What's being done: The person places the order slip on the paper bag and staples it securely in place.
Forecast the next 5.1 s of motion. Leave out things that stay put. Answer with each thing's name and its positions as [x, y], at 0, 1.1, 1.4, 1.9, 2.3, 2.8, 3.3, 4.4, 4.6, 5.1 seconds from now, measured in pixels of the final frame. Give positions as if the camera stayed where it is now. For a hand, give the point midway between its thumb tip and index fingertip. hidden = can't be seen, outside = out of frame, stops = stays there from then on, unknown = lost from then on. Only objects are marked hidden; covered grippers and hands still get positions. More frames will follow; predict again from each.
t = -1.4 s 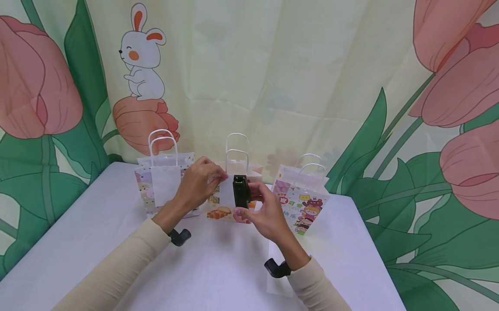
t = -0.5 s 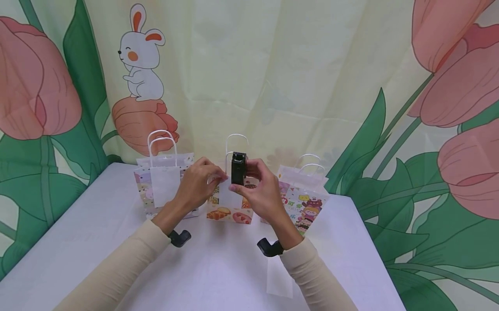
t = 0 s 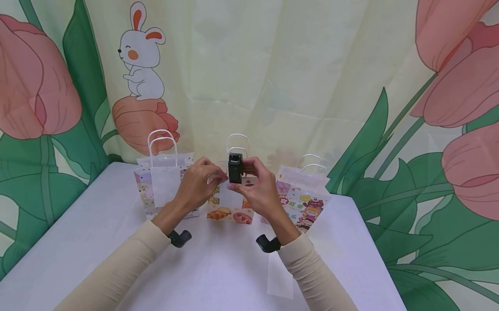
black stapler: [235, 168] [237, 170] [238, 171] [238, 171] [236, 172] [237, 175] [238, 171] [243, 165] [247, 164] [256, 174]
right hand: [235, 175] [235, 177] [236, 177] [237, 177] [235, 177] [235, 180] [235, 176] [236, 171] [241, 170] [257, 176]

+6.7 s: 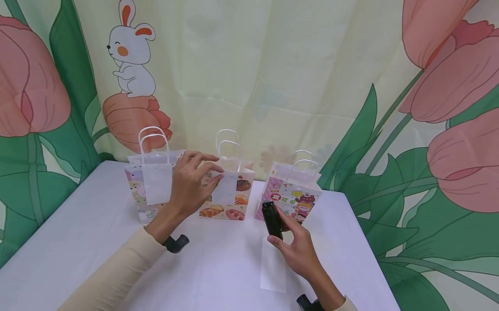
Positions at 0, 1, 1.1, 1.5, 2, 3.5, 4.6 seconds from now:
black stapler: [272, 220] [297, 235] [299, 236] [310, 241] [315, 251] [309, 256] [309, 256]
left hand: [225, 173] [270, 189] [273, 189] [281, 189] [286, 187] stops
right hand: [274, 222] [299, 236] [301, 237] [311, 243] [317, 252] [291, 253] [277, 261]

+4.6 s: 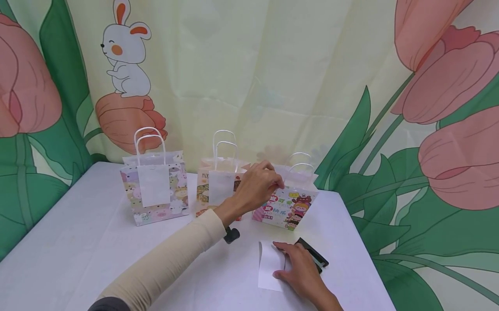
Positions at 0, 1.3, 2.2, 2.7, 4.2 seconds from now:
white paper order slip: [271, 265] [278, 252] [287, 221] [282, 213] [282, 204]
right hand: [274, 261] [285, 244] [298, 215] [294, 206] [302, 216]

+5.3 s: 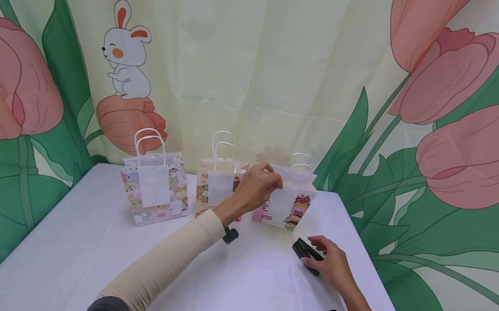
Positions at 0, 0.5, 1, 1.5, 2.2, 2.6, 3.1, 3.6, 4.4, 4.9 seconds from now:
black stapler: [307, 256] [307, 253] [306, 252] [307, 241] [301, 244] [299, 240] [298, 230] [300, 226] [305, 205] [305, 190]
right hand: [307, 250] [304, 255] [306, 254] [307, 241] [302, 242] [301, 242] [302, 230] [301, 228] [301, 212] [302, 194]

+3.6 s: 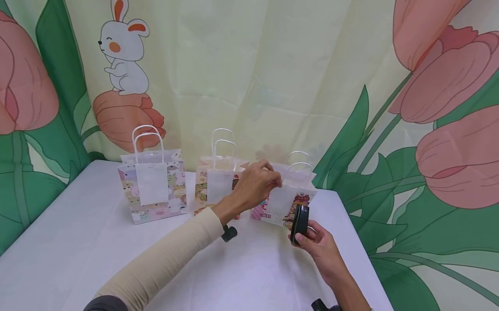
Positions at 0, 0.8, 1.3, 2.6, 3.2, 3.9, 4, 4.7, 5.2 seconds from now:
black stapler: [299, 225] [305, 204] [305, 189] [291, 179] [291, 178] [292, 178] [292, 179] [308, 176] [312, 188]
right hand: [300, 227] [300, 211] [302, 192] [289, 185] [285, 183] [287, 184] [288, 184] [301, 178] [306, 190]

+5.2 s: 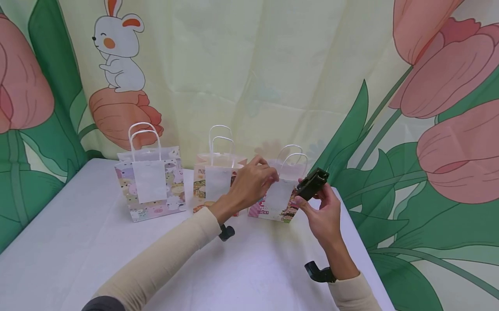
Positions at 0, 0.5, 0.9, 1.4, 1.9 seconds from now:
black stapler: [311, 185] [305, 197] [294, 202] [269, 214] [243, 229]
left hand: [280, 180] [278, 184] [267, 192] [237, 210] [215, 220]
right hand: [305, 187] [299, 199] [287, 206] [268, 220] [243, 235]

